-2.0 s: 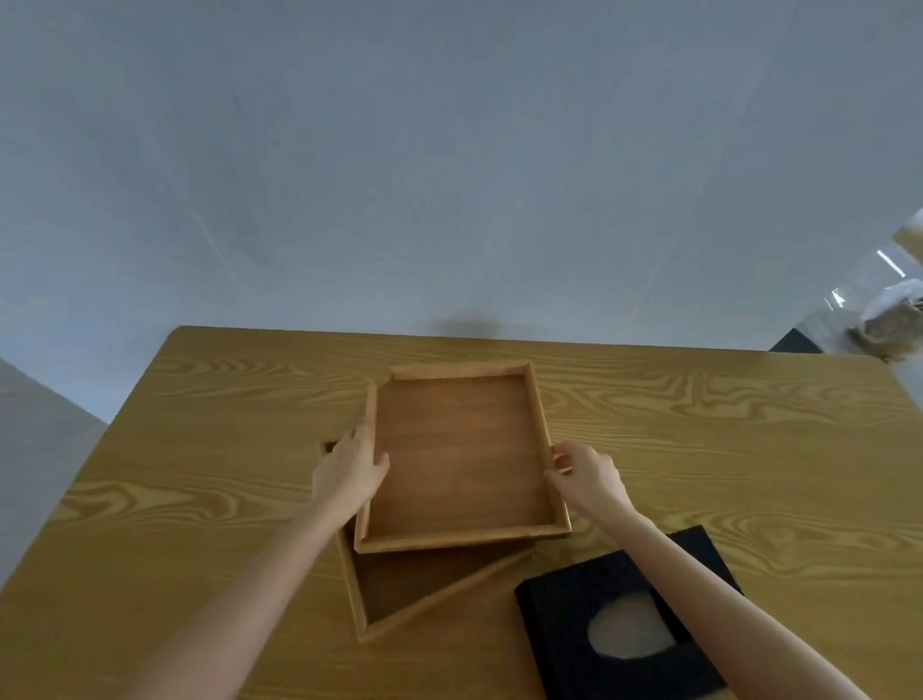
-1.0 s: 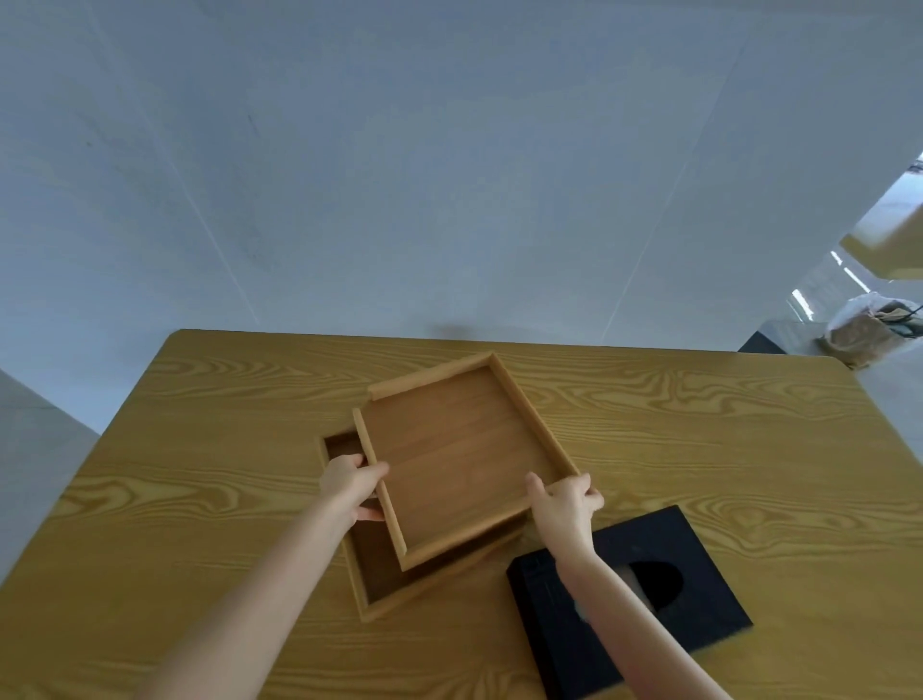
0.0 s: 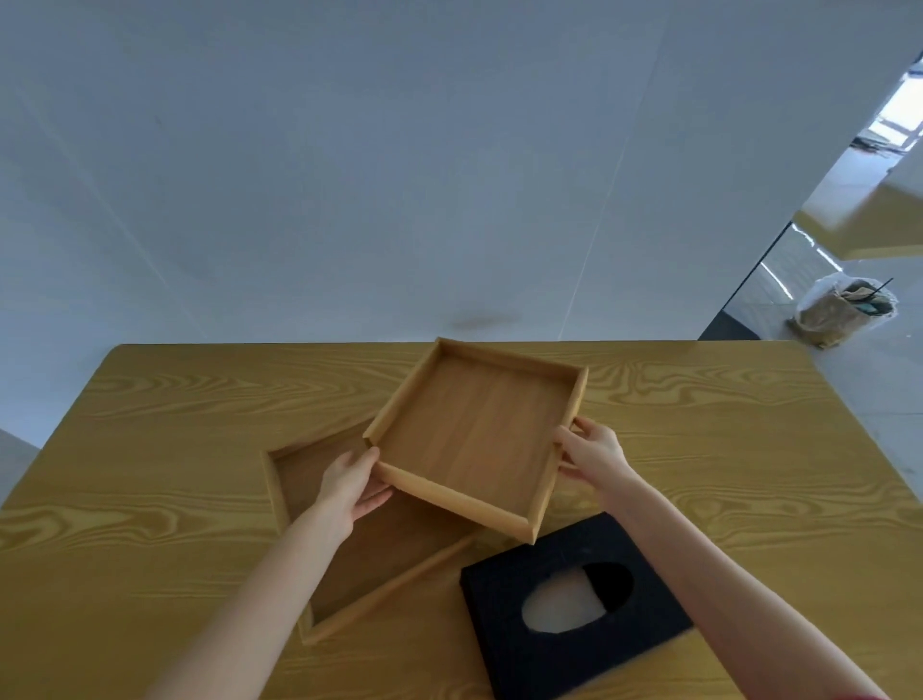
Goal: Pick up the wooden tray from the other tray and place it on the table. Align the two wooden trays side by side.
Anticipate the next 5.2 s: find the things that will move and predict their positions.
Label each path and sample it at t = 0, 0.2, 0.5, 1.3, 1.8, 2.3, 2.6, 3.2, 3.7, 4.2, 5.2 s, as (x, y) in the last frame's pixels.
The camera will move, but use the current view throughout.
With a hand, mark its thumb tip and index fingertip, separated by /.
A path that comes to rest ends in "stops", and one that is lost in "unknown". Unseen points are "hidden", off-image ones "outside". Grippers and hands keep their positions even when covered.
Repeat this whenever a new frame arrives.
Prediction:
square wooden tray: (477, 432) (498, 417) (501, 398) (508, 392) stops
square wooden tray: (372, 527) (372, 527) (372, 527) (372, 527) (376, 496) (338, 476) (331, 462) (327, 461) (321, 463) (334, 428) (347, 399)
left hand: (384, 451)/(371, 448) (418, 441)/(406, 435) (437, 420)/(417, 419) (445, 476)/(422, 450) (442, 565)/(433, 511) (369, 550)/(380, 490) (356, 541)/(372, 480) (364, 543)/(376, 505) (307, 540)/(324, 520) (301, 491)/(319, 479) (333, 460)/(339, 431)
right hand: (555, 431)/(555, 421) (579, 406)/(578, 397) (569, 390)/(570, 381) (502, 432)/(489, 421) (505, 436)/(491, 425) (511, 451)/(498, 441) (512, 448)/(496, 443) (439, 475)/(417, 451) (413, 492)/(402, 482) (411, 468)/(403, 459) (422, 452)/(416, 409)

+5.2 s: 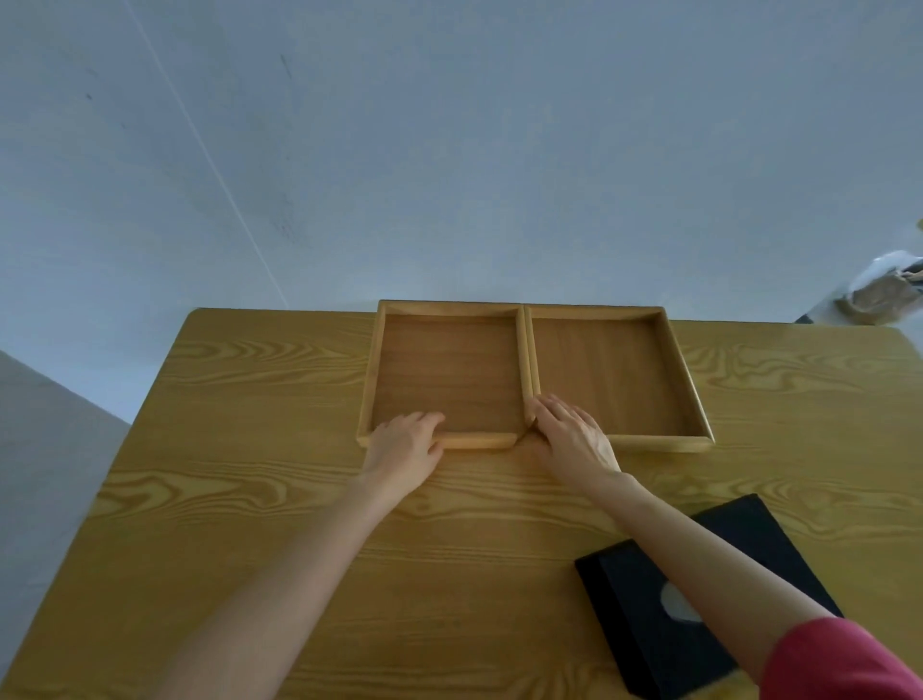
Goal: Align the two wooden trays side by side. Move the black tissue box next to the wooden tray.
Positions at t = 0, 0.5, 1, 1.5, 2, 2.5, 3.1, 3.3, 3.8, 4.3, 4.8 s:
black tissue box: (707, 593) (707, 593) (701, 591) (645, 594) (488, 590) (290, 543) (221, 471) (219, 466) (218, 462) (230, 408) (236, 334)
left hand: (446, 437)/(446, 407) (569, 516)/(552, 479) (668, 600)/(592, 527) (606, 613)/(556, 589) (410, 586)/(371, 560) (204, 546)/(175, 530) (156, 468)/(138, 443) (154, 471)/(131, 442) (188, 517)/(179, 475) (205, 454)/(189, 416) (223, 368)/(206, 335)
right hand: (537, 432)/(528, 388) (660, 509)/(670, 454) (755, 563)/(784, 524) (715, 564)/(725, 534) (572, 571)/(565, 550) (377, 524)/(385, 499) (272, 475)/(310, 441) (272, 470)/(313, 435) (259, 517)/(261, 458) (269, 465)/(270, 404) (275, 373)/(272, 323)

